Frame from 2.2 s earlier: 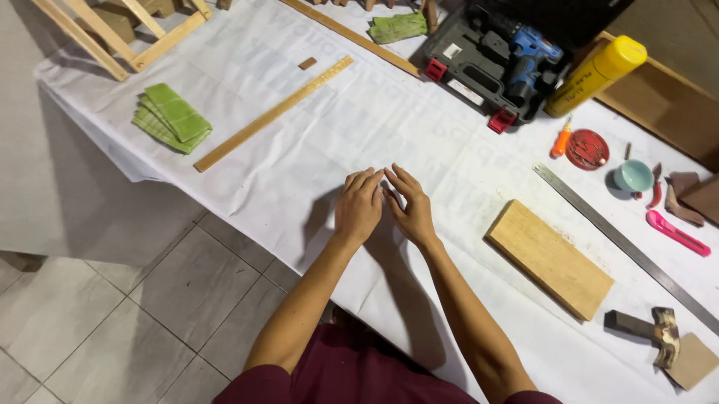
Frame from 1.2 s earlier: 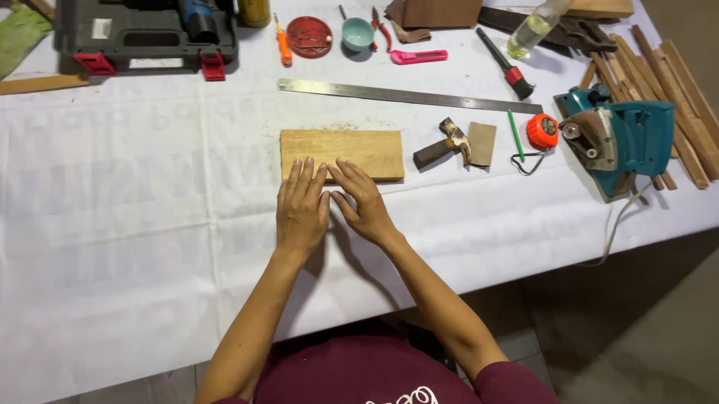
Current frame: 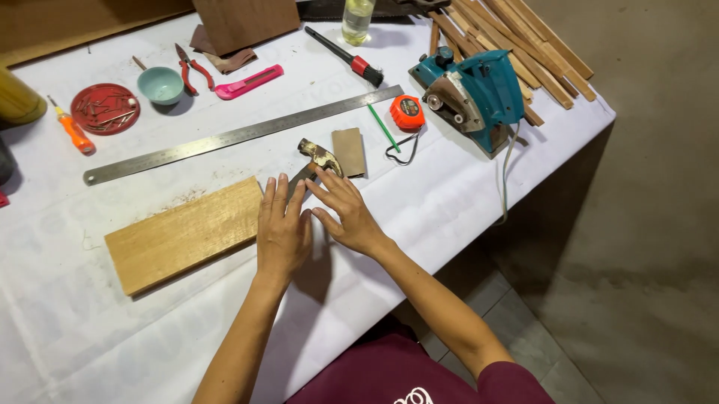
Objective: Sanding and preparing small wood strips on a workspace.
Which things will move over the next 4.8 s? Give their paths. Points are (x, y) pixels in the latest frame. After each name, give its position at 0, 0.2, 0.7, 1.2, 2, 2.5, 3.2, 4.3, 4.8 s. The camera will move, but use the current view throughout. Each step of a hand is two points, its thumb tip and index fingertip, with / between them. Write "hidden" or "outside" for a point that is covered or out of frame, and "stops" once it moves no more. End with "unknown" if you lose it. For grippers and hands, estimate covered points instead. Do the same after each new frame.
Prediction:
short thin wood strip: hidden hidden hidden hidden hidden hidden hidden (529, 48) (538, 35)
long pale wood strip: hidden hidden (505, 64) (505, 64) (505, 64) (514, 57) (517, 44) (489, 37) (489, 37)
left hand: (307, 211)/(301, 181) (332, 195)/(328, 165) (416, 153)/(418, 126) (494, 109)/(503, 83) (571, 24)/(584, 11) (519, 49)/(527, 52) (516, 28)/(525, 27) (511, 38)/(513, 35) (516, 24)/(520, 24)
right hand: (311, 211)/(305, 180) (337, 194)/(333, 164) (423, 151)/(421, 126) (503, 110)/(507, 83) (580, 32)/(588, 11) (532, 74)/(537, 55) (571, 47)/(565, 36) (540, 57)/(548, 52) (562, 38)/(558, 37)

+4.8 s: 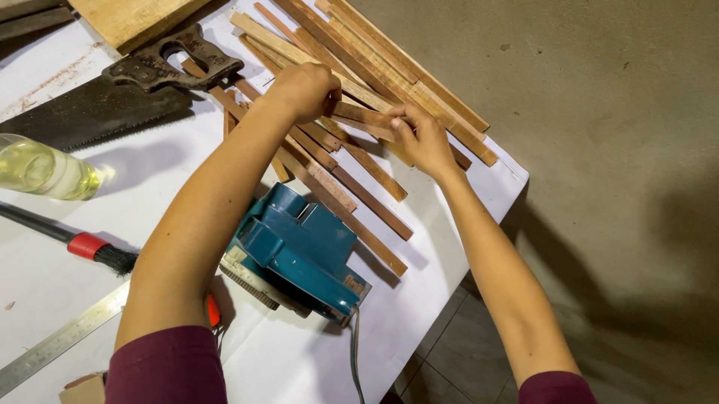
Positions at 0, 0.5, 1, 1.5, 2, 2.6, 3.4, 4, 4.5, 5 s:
short thin wood strip: (359, 118) (366, 112) (352, 126) (342, 131) (282, 145) (89, 287) outside outside outside outside
left hand: (322, 106)/(330, 104) (325, 103)/(342, 96) (314, 120)/(310, 112) (298, 122)/(304, 120) (222, 175)/(225, 159) outside outside outside outside outside
right hand: (393, 122)/(390, 117) (410, 112)/(403, 111) (394, 144)/(389, 126) (375, 147)/(376, 133) (313, 181)/(308, 153) (103, 373)/(52, 361) outside outside outside outside

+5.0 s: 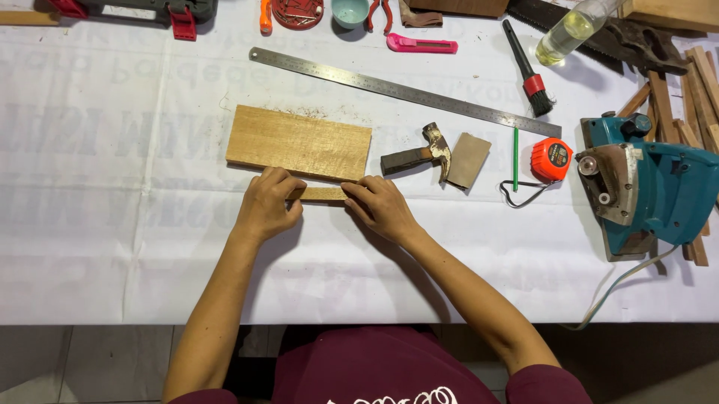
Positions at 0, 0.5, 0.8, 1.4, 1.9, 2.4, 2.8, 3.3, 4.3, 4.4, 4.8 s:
short thin wood strip: (321, 193) (314, 164) (310, 156) (323, 162) (323, 162) (323, 162) (323, 162) (295, 156) (289, 147) stops
folded sandpaper: (467, 160) (467, 160) (467, 160) (467, 160) (473, 160) (475, 132) (372, 131) (268, 141) (261, 133) (285, 136) (278, 133)
left hand: (292, 200)/(299, 190) (286, 166)/(292, 156) (284, 158)/(289, 143) (438, 149)/(452, 138) (490, 194)/(482, 172) (475, 146)/(476, 142) (374, 148)/(363, 147) (252, 170)/(253, 138) (251, 145)/(248, 135) (270, 147)/(270, 136) (263, 142)/(262, 133)
right hand: (346, 203)/(345, 186) (340, 176)/(337, 156) (336, 165)/(332, 146) (465, 153)/(467, 132) (491, 176)/(510, 152) (484, 141)/(508, 116) (371, 146)/(391, 101) (290, 164)/(288, 151) (282, 146)/(279, 137) (280, 146)/(278, 137) (278, 141)/(276, 130)

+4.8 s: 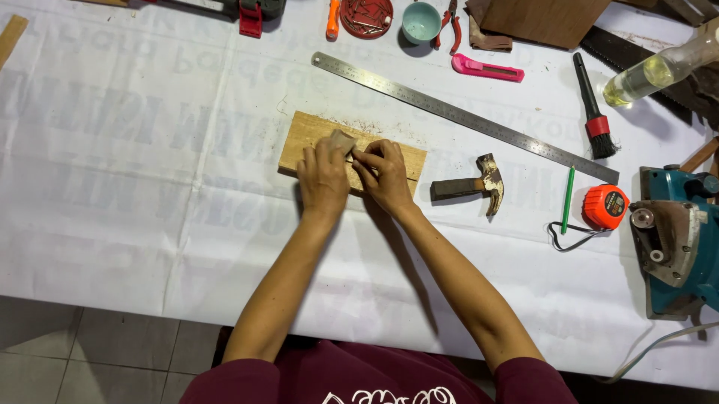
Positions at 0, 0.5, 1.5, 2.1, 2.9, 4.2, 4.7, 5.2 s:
short thin wood strip: (357, 162) (354, 162) (358, 160) (353, 152) (357, 149) (356, 147) (361, 150) (348, 149)
folded sandpaper: (339, 146) (336, 148) (349, 149) (322, 137) (343, 139) (342, 137) (328, 132) (375, 147)
left hand: (334, 161)/(335, 151) (334, 160)/(334, 156) (347, 165)/(345, 162) (324, 156)/(317, 147) (342, 156)/(336, 148) (343, 152)/(339, 147) (336, 147)/(332, 144) (381, 173)/(370, 149)
right hand: (354, 164)/(354, 153) (356, 167)/(348, 156) (361, 168)/(358, 158) (370, 164)/(358, 150) (371, 162)/(366, 151) (384, 163)/(380, 156) (387, 163)/(385, 157) (389, 176)/(389, 142)

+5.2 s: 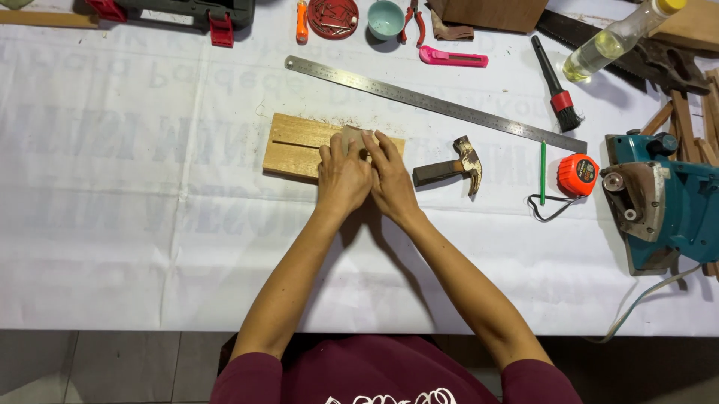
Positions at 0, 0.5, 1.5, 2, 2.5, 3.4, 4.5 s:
short thin wood strip: (328, 144) (325, 139) (324, 130) (325, 128) (336, 131) (329, 134) (329, 140)
folded sandpaper: (355, 143) (345, 147) (342, 124) (370, 123) (385, 127) (364, 127) (354, 131)
left hand: (362, 163)/(350, 141) (313, 174)/(320, 135) (310, 140)/(317, 128) (311, 135)/(316, 127) (319, 139)/(330, 126) (326, 142)/(330, 129) (333, 132)/(330, 139)
right hand: (371, 165)/(367, 131) (337, 181)/(340, 144) (328, 154)/(332, 125) (354, 149)/(362, 122) (368, 154)/(377, 125) (348, 162)/(356, 125) (347, 170)/(346, 132)

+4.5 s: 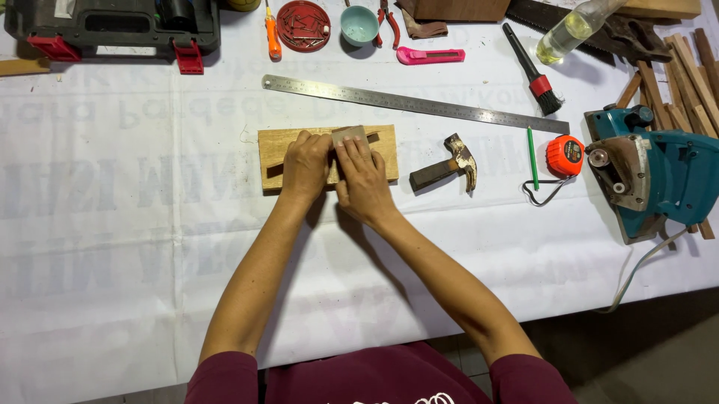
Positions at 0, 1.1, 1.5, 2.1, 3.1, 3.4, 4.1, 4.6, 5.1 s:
folded sandpaper: (349, 141) (366, 134) (356, 135) (371, 134) (348, 136) (345, 138) (343, 148) (345, 137) (344, 140)
left hand: (328, 145)/(326, 152) (329, 150)/(325, 157) (329, 150)/(325, 153) (327, 151)/(323, 156) (325, 152)/(322, 154) (326, 151)/(323, 152) (323, 150)/(324, 147) (359, 153)/(347, 134) (357, 161)/(346, 136)
right hand: (346, 181)/(341, 143) (358, 161)/(357, 132) (349, 161)/(346, 136) (366, 160)/(365, 134) (343, 163)/(341, 138) (339, 166)/(337, 139) (346, 183)/(335, 141) (365, 158)/(351, 138) (368, 145)/(371, 126)

